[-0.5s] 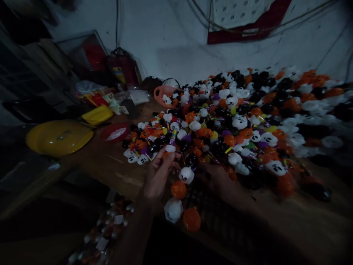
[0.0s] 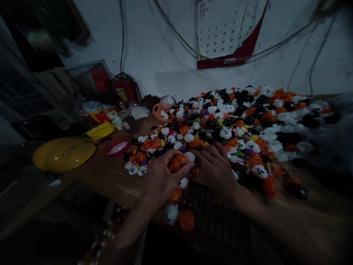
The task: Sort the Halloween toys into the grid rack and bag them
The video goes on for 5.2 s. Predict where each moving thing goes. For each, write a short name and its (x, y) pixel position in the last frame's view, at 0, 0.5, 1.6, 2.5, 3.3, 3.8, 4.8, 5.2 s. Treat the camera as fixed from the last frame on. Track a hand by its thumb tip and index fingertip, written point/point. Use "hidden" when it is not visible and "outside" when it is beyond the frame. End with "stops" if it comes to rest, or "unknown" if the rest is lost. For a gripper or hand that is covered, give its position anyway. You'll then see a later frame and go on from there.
orange pumpkin toy with white collar: (178, 163) (199, 174) (193, 198) hidden (189, 199) stops
white skull toy with yellow collar: hidden hidden hidden hidden hidden hidden (184, 119) (216, 196)
white ghost toy with black collar: hidden hidden hidden hidden hidden hidden (159, 164) (161, 153)
left hand: (192, 163)/(184, 157) (188, 181)/(188, 168) (184, 183)/(182, 170) (196, 195)/(198, 173) (155, 170)/(151, 162) (158, 171)/(162, 160) (161, 158)/(159, 156) (172, 154)/(167, 151)
right hand: (198, 161)/(191, 151) (210, 193)/(207, 193) (197, 208)/(195, 212) (191, 212)/(194, 219) (200, 152)/(197, 152) (184, 141)/(180, 141) (188, 129)/(188, 127) (232, 200)/(222, 187)

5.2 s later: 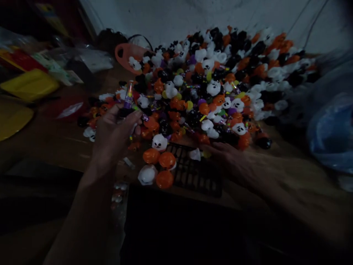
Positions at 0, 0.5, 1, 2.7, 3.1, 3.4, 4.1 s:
white skull toy with yellow collar: (196, 155) (200, 152) (192, 143) (176, 149) (172, 146) (172, 146) (182, 131)
white ghost toy with black collar: (127, 110) (137, 138) (146, 150) (132, 142) (149, 136) (166, 135) (166, 135)
left hand: (141, 111)/(136, 108) (159, 135)/(152, 138) (161, 133)/(158, 136) (130, 114)/(140, 120) (148, 112)/(152, 105) (169, 102)/(165, 91) (179, 134)/(178, 120)
right hand: (210, 156)/(201, 146) (216, 159)/(209, 157) (196, 151)/(191, 152) (176, 158)/(175, 159) (197, 128)/(188, 110) (182, 132)/(172, 117) (183, 141)/(179, 139)

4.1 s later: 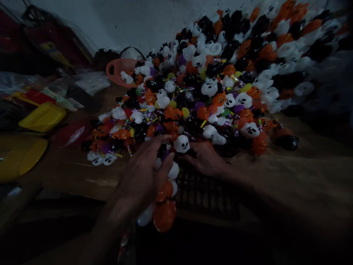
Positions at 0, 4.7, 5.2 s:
white skull toy with yellow collar: (181, 144) (176, 150) (176, 150)
white skull toy with orange collar: hidden (98, 171) outside
white ghost toy with white collar: hidden (93, 145) (216, 253)
left hand: (173, 154)/(172, 137) (89, 143)/(109, 144) (223, 259)/(236, 263)
right hand: (183, 156)/(178, 154) (247, 179)/(244, 165) (256, 181)/(250, 170)

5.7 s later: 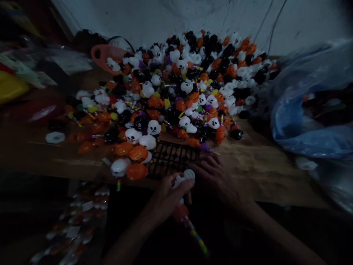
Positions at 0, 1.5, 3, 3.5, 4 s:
white skull toy with orange collar: (180, 206) (187, 180) (178, 167) (171, 171) (165, 175)
white ghost toy with white collar: (183, 179) (213, 199) (195, 182) (180, 189) (165, 197)
left hand: (195, 177)/(193, 184) (196, 184)/(193, 176) (183, 184)/(175, 167) (132, 191)/(130, 169) (131, 186)/(127, 164)
right hand: (200, 178)/(189, 166) (207, 182)/(197, 163) (183, 182)/(183, 177) unknown

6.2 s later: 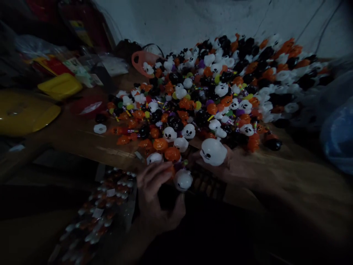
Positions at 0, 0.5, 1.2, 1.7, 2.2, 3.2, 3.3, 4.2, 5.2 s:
white ghost toy with white collar: (213, 152) (214, 137) (231, 151) stops
orange pumpkin toy with red collar: hidden hidden hidden hidden hidden (212, 150) (204, 157) (208, 148) (189, 155)
left hand: (178, 190)/(171, 173) (189, 171)/(194, 160) (182, 173)/(188, 166) (181, 174)/(186, 165) (181, 174)/(184, 165) (183, 174)/(187, 158) (183, 175)/(187, 158) (183, 178)/(186, 160) (187, 174)/(188, 149)
right hand: (203, 164)/(196, 164) (209, 157)/(206, 156) (237, 169)/(225, 163) (236, 139)/(228, 138) unknown

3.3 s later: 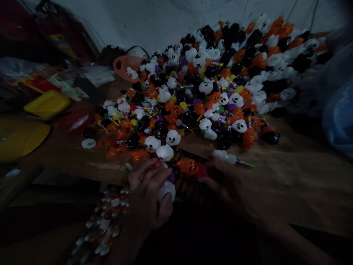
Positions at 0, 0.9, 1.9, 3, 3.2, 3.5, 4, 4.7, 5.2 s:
white skull toy with orange collar: (167, 192) (165, 192) (164, 191) (166, 183) (166, 183) (166, 183) hidden hidden hidden
white ghost toy with white collar: (223, 156) (223, 156) (223, 156) (223, 156) (201, 151) (183, 160) hidden hidden hidden
orange pumpkin toy with red collar: (189, 167) (191, 158) (175, 166) (174, 169) stops
black round-headed toy: hidden hidden hidden (225, 140) (225, 140) (225, 140) (225, 140) (225, 140) (213, 137)
left hand: (167, 191)/(171, 171) (167, 194)/(170, 173) (172, 188)/(170, 161) (177, 169)/(179, 162) (178, 173)/(181, 165) (179, 170)/(182, 153) (178, 170)/(184, 149) (178, 166)/(183, 158) (182, 162)/(184, 154)
right hand: (203, 177)/(205, 171) (188, 173)/(185, 172) (177, 177)/(178, 178) (242, 167)/(235, 158) (227, 163)/(213, 154) (192, 160)/(188, 161) (182, 164)/(172, 165) (235, 124)/(228, 125) (228, 133)/(220, 129)

